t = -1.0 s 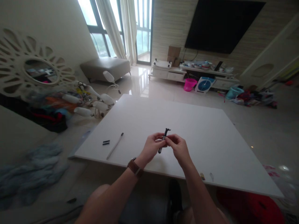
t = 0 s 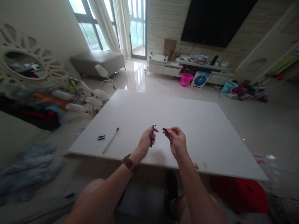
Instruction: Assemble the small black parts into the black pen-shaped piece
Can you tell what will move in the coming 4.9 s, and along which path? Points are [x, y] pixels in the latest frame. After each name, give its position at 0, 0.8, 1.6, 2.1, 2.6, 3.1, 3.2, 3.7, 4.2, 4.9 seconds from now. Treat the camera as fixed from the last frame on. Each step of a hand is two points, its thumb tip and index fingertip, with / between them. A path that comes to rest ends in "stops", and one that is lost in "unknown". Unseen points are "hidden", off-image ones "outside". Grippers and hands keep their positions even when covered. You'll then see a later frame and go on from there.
black and silver razor handle: [152, 136] [157, 136] [155, 133] [162, 135] [162, 133] [162, 134] [162, 134] [162, 134] [162, 134] [158, 131]
small black razor head: [165, 130] [166, 129] [163, 123] [166, 130] [164, 129] [165, 130] [165, 129] [165, 130] [165, 130] [162, 127]
left hand: [152, 127]/[156, 131] [158, 130]/[162, 136] [157, 128]/[160, 135] [163, 133]/[164, 141] [162, 131]/[165, 139] [162, 133]/[163, 140] [162, 132]/[163, 140] [163, 133]/[164, 140] [163, 132]/[164, 140] [160, 131]/[161, 138]
right hand: [167, 128]/[171, 130] [168, 129]/[170, 127] [163, 124]/[165, 122] [165, 131]/[168, 130] [164, 130]/[166, 128] [165, 132]/[168, 130] [165, 132]/[168, 129] [165, 132]/[167, 129] [165, 132]/[167, 129] [163, 127]/[164, 127]

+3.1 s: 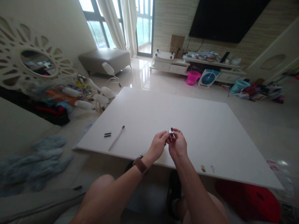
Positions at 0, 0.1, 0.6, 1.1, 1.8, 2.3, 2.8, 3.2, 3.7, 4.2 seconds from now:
black and silver razor handle: [169, 134] [169, 134] [169, 134] [169, 134] [165, 131] [164, 132] [164, 132] [164, 132] stops
right hand: [172, 132]/[175, 130] [172, 132]/[175, 130] [172, 132]/[174, 130] [172, 132]/[174, 130] [170, 127]/[171, 127] [172, 129]/[171, 127] [171, 129]/[171, 127] [171, 129]/[169, 127] [172, 128]/[175, 127] [172, 128]/[174, 128]

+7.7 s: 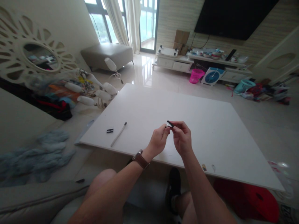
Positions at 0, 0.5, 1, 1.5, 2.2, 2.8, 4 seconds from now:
black and silver razor handle: [167, 127] [166, 127] [165, 127] [166, 126] [166, 127] [166, 126] [162, 135]
left hand: [169, 127]/[169, 134] [169, 128]/[170, 134] [167, 127]/[167, 135] [169, 126]/[170, 133] [169, 126]/[170, 134] [169, 126]/[169, 134] [164, 121]/[165, 131]
right hand: [174, 127]/[173, 124] [173, 126]/[172, 130] [170, 126]/[168, 130] [173, 125]/[172, 128] [172, 126]/[171, 127] [172, 126]/[172, 129] [168, 128]/[167, 122]

